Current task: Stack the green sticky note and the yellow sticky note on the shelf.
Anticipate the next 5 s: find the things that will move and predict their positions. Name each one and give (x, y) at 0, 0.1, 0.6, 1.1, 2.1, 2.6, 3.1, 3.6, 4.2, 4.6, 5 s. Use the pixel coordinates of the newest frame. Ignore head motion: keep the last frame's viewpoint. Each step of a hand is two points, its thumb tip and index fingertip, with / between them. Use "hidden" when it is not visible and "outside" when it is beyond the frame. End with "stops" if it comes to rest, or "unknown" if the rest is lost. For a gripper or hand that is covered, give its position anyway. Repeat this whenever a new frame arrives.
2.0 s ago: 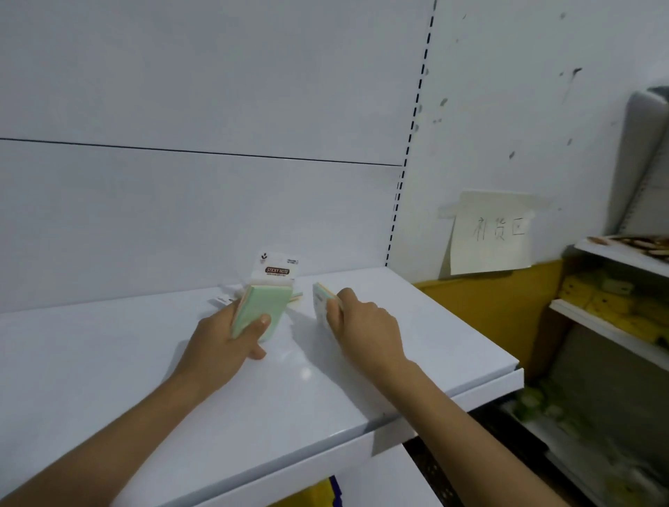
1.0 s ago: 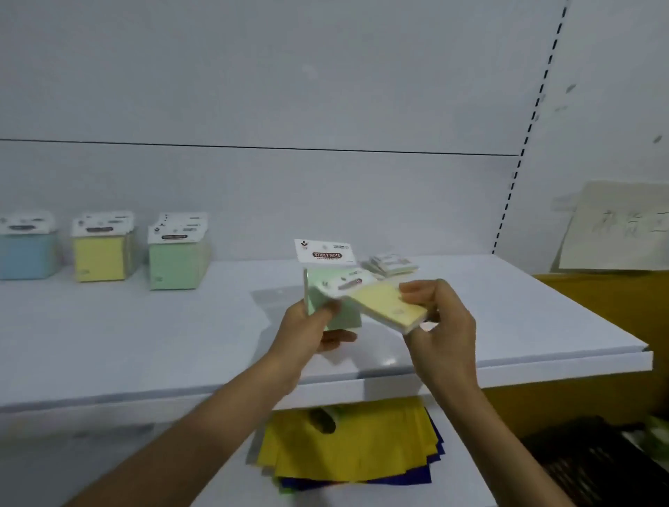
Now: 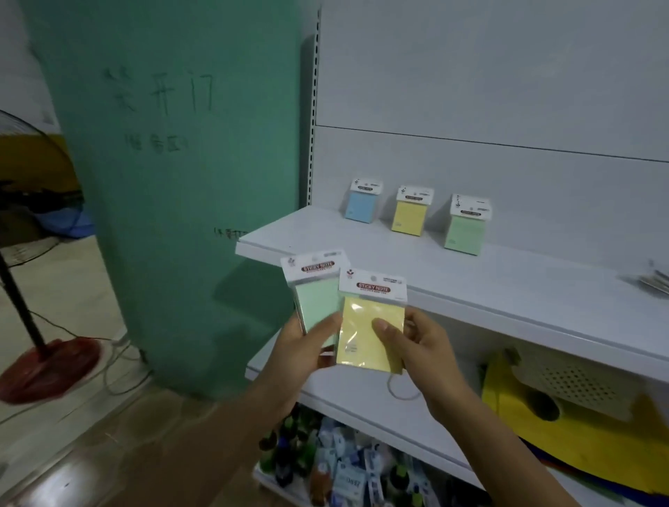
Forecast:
green sticky note pack: (317, 296) (323, 275) (378, 224) (374, 200) (379, 201) (443, 222) (465, 245) (463, 232) stops
yellow sticky note pack: (371, 322) (378, 298) (422, 247) (421, 232) (412, 216) stops
left hand: (338, 314)/(342, 302) (335, 295)/(339, 283) (373, 239)/(380, 229) (373, 211)/(376, 206) (369, 212)/(376, 205) (430, 225)/(438, 223) (449, 251)/(447, 250) (450, 235)/(440, 239) (446, 227)/(446, 230) (509, 226)/(512, 230) outside/(663, 272)
right hand: (379, 320)/(378, 312) (386, 299)/(387, 292) (432, 246)/(433, 240) (427, 236)/(430, 227) (414, 221)/(427, 214) (445, 237)/(445, 237) (473, 262)/(478, 266) (473, 247)/(478, 251) (477, 239)/(488, 234) (523, 248)/(526, 247) outside

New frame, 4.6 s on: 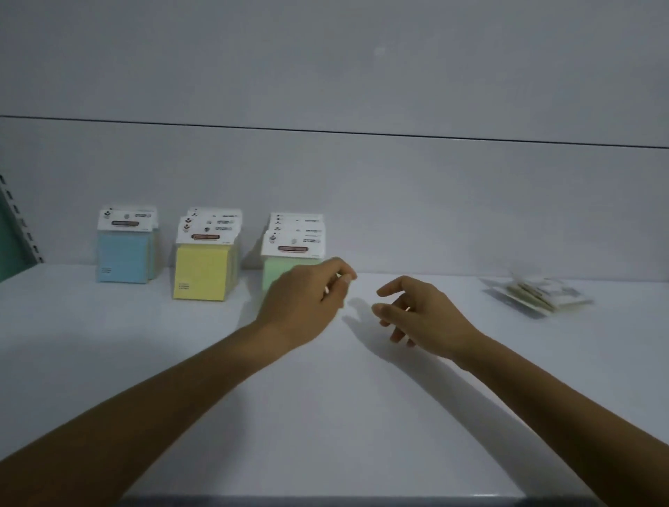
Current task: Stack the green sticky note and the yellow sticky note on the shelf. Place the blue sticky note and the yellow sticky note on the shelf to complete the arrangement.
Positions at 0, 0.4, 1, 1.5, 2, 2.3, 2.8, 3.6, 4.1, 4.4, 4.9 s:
blue sticky note pack: (533, 299) (533, 299) (533, 299) (533, 299) (545, 286) (513, 275) (501, 276) outside outside (74, 288) (160, 265)
yellow sticky note pack: (550, 291) (550, 291) (550, 291) (557, 293) (582, 310) (546, 293) (548, 293) (41, 459) (145, 315) (204, 282) (217, 266)
left hand: (345, 272)/(353, 275) (554, 321)/(539, 290) (522, 298)/(508, 272) (539, 318)/(544, 292) (586, 304)/(547, 269) (544, 285)/(518, 279) (520, 295)/(509, 297) outside outside (19, 314)/(23, 310) (125, 281)/(114, 287)
right hand: (374, 302)/(378, 294) (595, 329)/(594, 332) (552, 300)/(549, 287) (564, 315)/(543, 274) (582, 270)/(561, 264) (556, 298)/(547, 283) (563, 295)/(565, 280) (14, 492)/(48, 443) (136, 334)/(153, 293) (203, 299)/(217, 275) (222, 282)/(246, 246)

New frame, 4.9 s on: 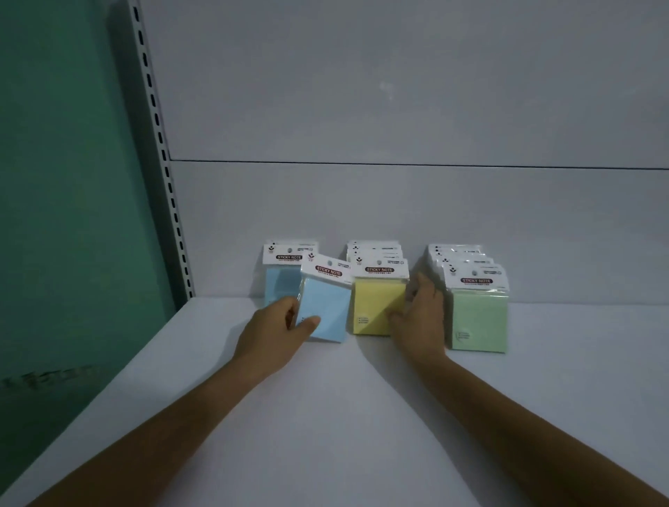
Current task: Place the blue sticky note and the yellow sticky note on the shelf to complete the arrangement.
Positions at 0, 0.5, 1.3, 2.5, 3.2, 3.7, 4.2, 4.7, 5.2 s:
blue sticky note pack: (324, 298) (302, 280) (302, 281) (292, 281) (286, 283) stops
left hand: (315, 315)/(302, 322) (291, 305)/(277, 291) (294, 303)/(283, 278) (287, 287)/(269, 247) (379, 323)/(359, 279) (381, 313)/(363, 275) (381, 299)/(353, 247) (471, 342)/(446, 278) (479, 325)/(463, 291)
right hand: (400, 315)/(415, 278) (294, 305)/(316, 273) (293, 303)/(307, 274) (299, 275)/(310, 252) (365, 302)/(390, 279) (374, 308)/(386, 282) (379, 306)/(405, 260) (472, 319)/(522, 278) (474, 308)/(465, 282)

